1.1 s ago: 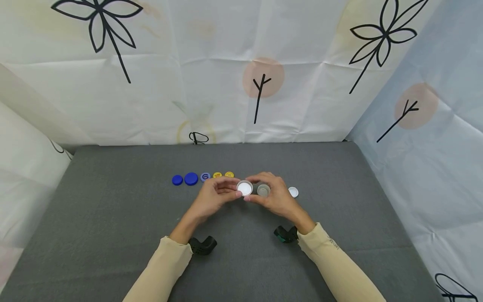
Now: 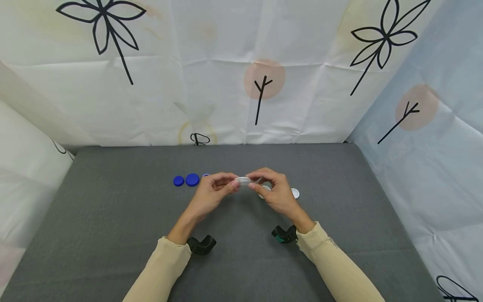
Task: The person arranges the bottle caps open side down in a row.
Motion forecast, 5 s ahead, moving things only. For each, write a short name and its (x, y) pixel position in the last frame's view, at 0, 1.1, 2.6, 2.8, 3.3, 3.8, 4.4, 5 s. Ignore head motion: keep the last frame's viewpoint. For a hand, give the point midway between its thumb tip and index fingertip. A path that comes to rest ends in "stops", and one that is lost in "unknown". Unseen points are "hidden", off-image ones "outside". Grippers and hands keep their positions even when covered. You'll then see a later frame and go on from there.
large white bottle cap with off-white inside: (266, 190) (266, 190) (266, 190) (266, 190) (264, 192) (261, 189) (248, 188) (247, 188)
left hand: (237, 182) (232, 188) (249, 195) (254, 194) (260, 194) (257, 192) (244, 190) (241, 187)
right hand: (248, 183) (242, 183) (261, 187) (267, 192) (266, 195) (261, 193) (248, 192) (249, 189)

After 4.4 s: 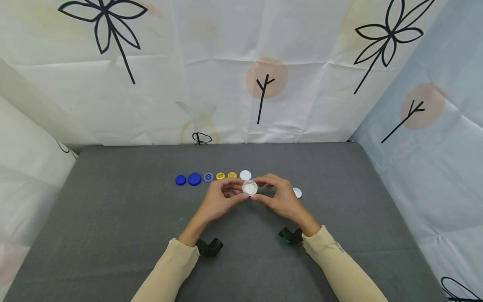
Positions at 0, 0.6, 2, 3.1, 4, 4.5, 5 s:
large white bottle cap with off-white inside: (250, 188) (249, 188) (248, 187) (260, 175) stops
left hand: (246, 189) (243, 187) (243, 190) (244, 198) (256, 197) (273, 195) (281, 196)
right hand: (250, 191) (251, 188) (247, 191) (259, 177) (277, 187) (288, 195) (285, 197)

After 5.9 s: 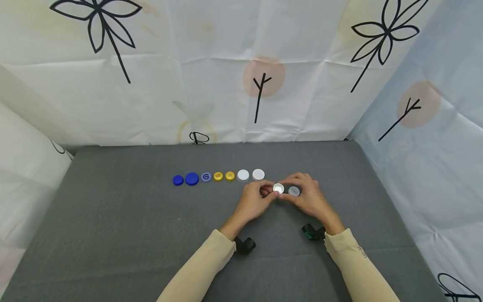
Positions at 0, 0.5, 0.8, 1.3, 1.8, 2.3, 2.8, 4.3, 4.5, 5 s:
small white bottle cap with green logo: (278, 189) (263, 188) (258, 188) (255, 184) (254, 187) (261, 184) (272, 175) stops
small white bottle cap: (294, 191) (294, 191) (294, 191) (294, 191) (294, 191) (294, 191) (294, 191) (291, 191) (290, 191) (276, 191)
left hand: (276, 190) (261, 189) (255, 188) (251, 186) (251, 189) (250, 192) (252, 197) (287, 195) (288, 195) (274, 192)
right hand: (278, 192) (263, 191) (260, 189) (257, 188) (254, 190) (260, 186) (272, 177) (292, 193) (290, 194) (275, 195)

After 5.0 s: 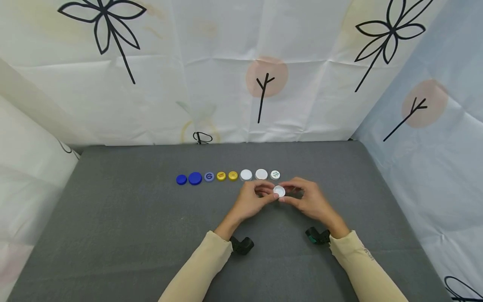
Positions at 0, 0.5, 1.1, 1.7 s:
small white bottle cap: (279, 191) (259, 191) (248, 187) (239, 183)
left hand: (277, 192) (255, 190) (244, 187) (237, 184)
right hand: (278, 195) (258, 194) (252, 188) (244, 186)

